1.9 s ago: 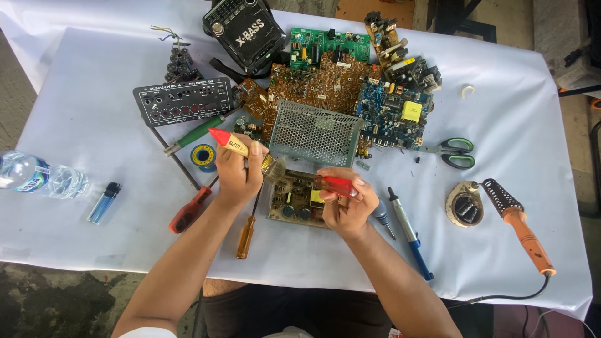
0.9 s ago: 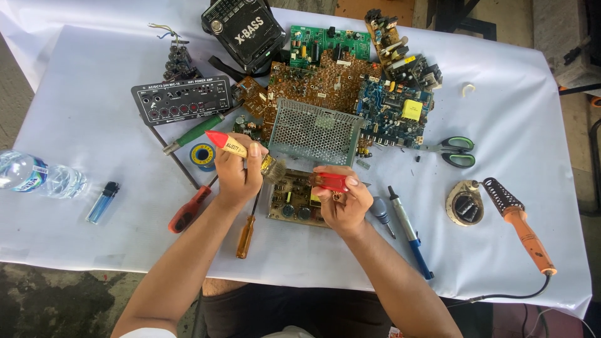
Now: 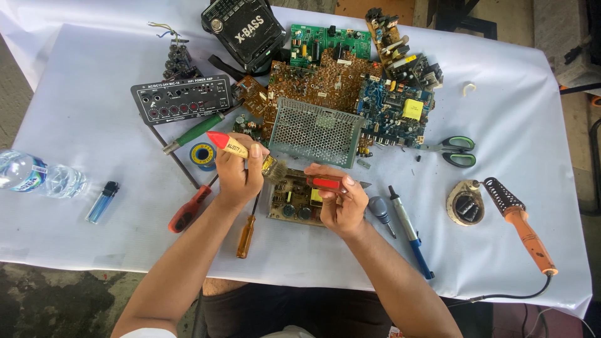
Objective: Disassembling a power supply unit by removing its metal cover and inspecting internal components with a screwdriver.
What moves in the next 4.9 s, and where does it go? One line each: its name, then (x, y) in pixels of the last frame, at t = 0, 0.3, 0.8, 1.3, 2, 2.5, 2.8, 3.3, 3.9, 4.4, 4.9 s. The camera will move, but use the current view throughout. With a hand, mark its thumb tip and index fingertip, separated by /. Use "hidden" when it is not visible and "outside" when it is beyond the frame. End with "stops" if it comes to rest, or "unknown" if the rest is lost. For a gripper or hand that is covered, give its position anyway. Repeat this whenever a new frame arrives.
wooden paintbrush with red-tipped handle: (250, 155) (250, 155) (256, 155) (277, 164) (273, 163) (272, 165) (268, 165) (267, 163) (269, 165) (243, 157) (245, 155)
screwdriver with translucent red handle: (315, 181) (309, 180) (312, 184) (350, 188) (346, 189) (347, 188) (350, 188) (351, 188) (354, 188) (328, 186) (322, 183)
left hand: (255, 146)/(264, 157) (256, 145)/(265, 157) (263, 148)/(270, 158) (292, 160)/(288, 165) (287, 160)/(286, 166) (287, 162)/(285, 169) (282, 163)/(283, 167) (279, 161)/(284, 165) (282, 168)/(287, 174) (249, 154)/(262, 157) (251, 152)/(264, 158)
right hand: (326, 192)/(348, 174) (316, 188)/(336, 169) (314, 190)/(333, 177) (351, 186)/(397, 180) (353, 191)/(394, 187) (353, 188)/(396, 187) (356, 189)/(402, 188) (356, 189)/(402, 188) (361, 190)/(407, 190) (324, 193)/(360, 189) (314, 192)/(352, 184)

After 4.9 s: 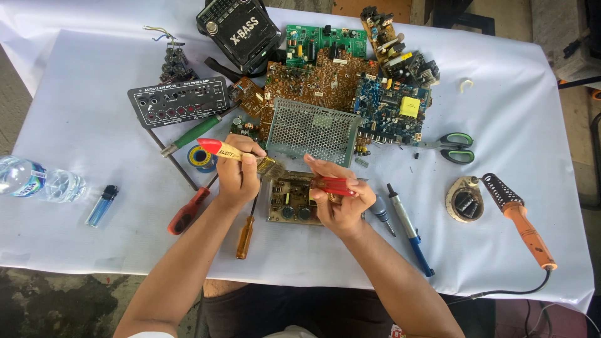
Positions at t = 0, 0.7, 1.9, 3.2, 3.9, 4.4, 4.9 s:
screwdriver with translucent red handle: (318, 183) (308, 180) (308, 185) (308, 183) stops
right hand: (311, 192)/(348, 183) (310, 187)/(354, 169) (308, 190)/(337, 174) (308, 191)/(332, 177) stops

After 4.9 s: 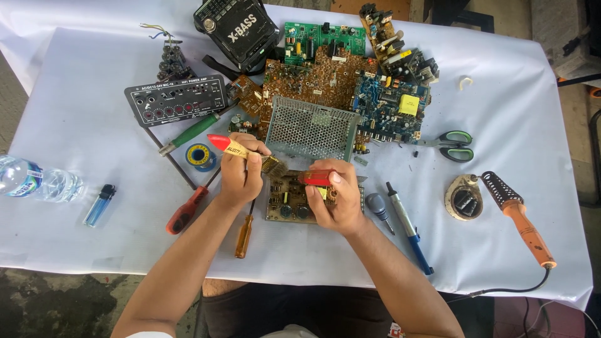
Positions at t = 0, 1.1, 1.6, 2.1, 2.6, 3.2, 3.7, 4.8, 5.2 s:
wooden paintbrush with red-tipped handle: (248, 154) (279, 170) (276, 168) (335, 187) (309, 178) (311, 182) (298, 172) stops
screwdriver with translucent red handle: (307, 177) (355, 175) (390, 171) (402, 169) (391, 176) (371, 172) (359, 192) (364, 190) (357, 188)
left hand: (254, 152)/(265, 157) (289, 168)/(293, 174) (288, 169)/(295, 170) (349, 195)/(353, 194) (328, 180)/(326, 177) (327, 181)/(328, 181) (315, 175)/(314, 183) stops
right hand: (311, 185)/(329, 172) (360, 178)/(427, 180) (392, 168)/(429, 148) (411, 167)/(448, 149) (402, 179)/(442, 163) (376, 174)/(411, 158) (362, 198)/(385, 180) (371, 194)/(392, 177) (376, 194)/(381, 179)

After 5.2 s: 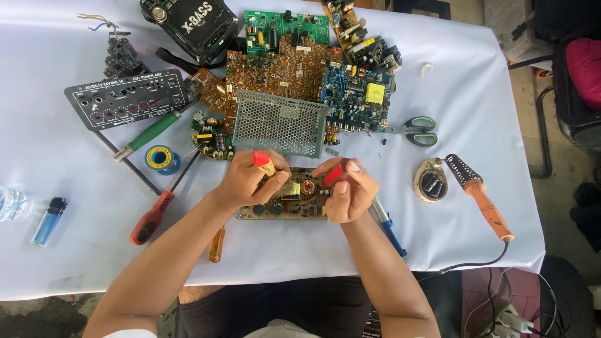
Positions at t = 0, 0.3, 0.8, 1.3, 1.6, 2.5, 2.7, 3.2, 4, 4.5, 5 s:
screwdriver with translucent red handle: (328, 180) (333, 184) (330, 180) (332, 181) (333, 181) (328, 185) (325, 181) (331, 179) (342, 177) (336, 183) (333, 184)
right hand: (347, 184)/(351, 169) (330, 184)/(350, 178) (346, 187)/(349, 169) (338, 186)/(352, 174) (341, 186)/(351, 173) (322, 187)/(347, 173) (335, 185)/(346, 166) (326, 179)/(349, 171) (340, 176)/(364, 160) (334, 183)/(357, 179) (328, 185)/(347, 182)

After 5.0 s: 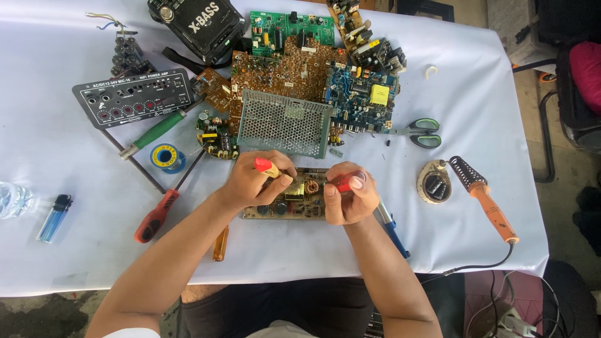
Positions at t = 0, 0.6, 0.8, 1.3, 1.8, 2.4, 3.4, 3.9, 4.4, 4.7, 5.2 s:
wooden paintbrush with red-tipped handle: (273, 172) (273, 172) (274, 173) (274, 172) (273, 173) (273, 173) (272, 172) (274, 181) (309, 201) (314, 204) (294, 185)
screwdriver with translucent red handle: (338, 184) (329, 180) (347, 185) (358, 187) (353, 191) (346, 184) (339, 180) (345, 185) (353, 182) (352, 182) (347, 183)
left hand: (289, 172)/(289, 179) (292, 173)/(291, 177) (291, 172)/(292, 176) (290, 174)/(293, 175) (290, 174)/(292, 175) (290, 174)/(293, 174) (289, 174)/(293, 175) (291, 183)/(296, 179) (323, 210)/(317, 201) (326, 216)/(322, 206) (313, 193)/(313, 183)
right hand: (333, 185)/(352, 182) (327, 186)/(340, 171) (343, 181)/(368, 173) (356, 184)/(379, 186) (349, 186)/(373, 192) (344, 186)/(369, 178) (355, 188)/(365, 175) (337, 184)/(367, 179) (348, 181)/(371, 178) (348, 183)/(370, 178) (356, 190)/(374, 177)

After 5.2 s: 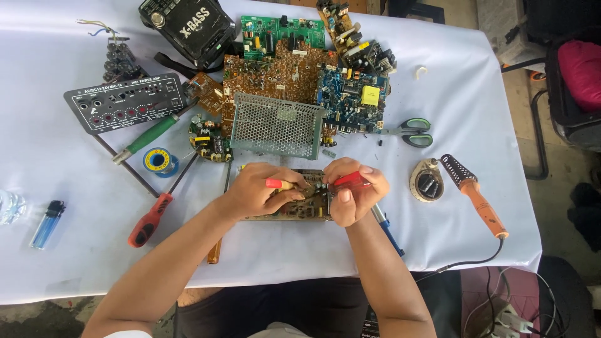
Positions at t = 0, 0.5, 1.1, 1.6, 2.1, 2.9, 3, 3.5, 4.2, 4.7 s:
wooden paintbrush with red-tipped handle: (286, 185) (283, 185) (281, 183) (299, 198) (280, 175) (275, 174) (273, 173) (272, 172) (291, 189) (304, 199)
screwdriver with translucent red handle: (338, 182) (332, 186) (333, 184) (360, 186) (354, 184) (334, 192) (335, 191) (333, 191) (355, 179) (356, 182)
left hand: (305, 192)/(305, 183) (302, 192)/(303, 183) (300, 190)/(300, 184) (310, 209)/(315, 200) (297, 184)/(300, 182) (291, 180)/(297, 182) (290, 179)/(295, 180) (288, 178)/(295, 180) (304, 197)/(310, 194) (312, 208)/(318, 201)
right hand: (348, 189)/(365, 175) (343, 193)/(349, 172) (333, 190)/(353, 173) (377, 186)/(402, 171) (373, 186)/(392, 167) (346, 203)/(363, 188) (347, 202)/(362, 188) (349, 204)/(361, 187) (374, 183)/(396, 165) (376, 183)/(399, 164)

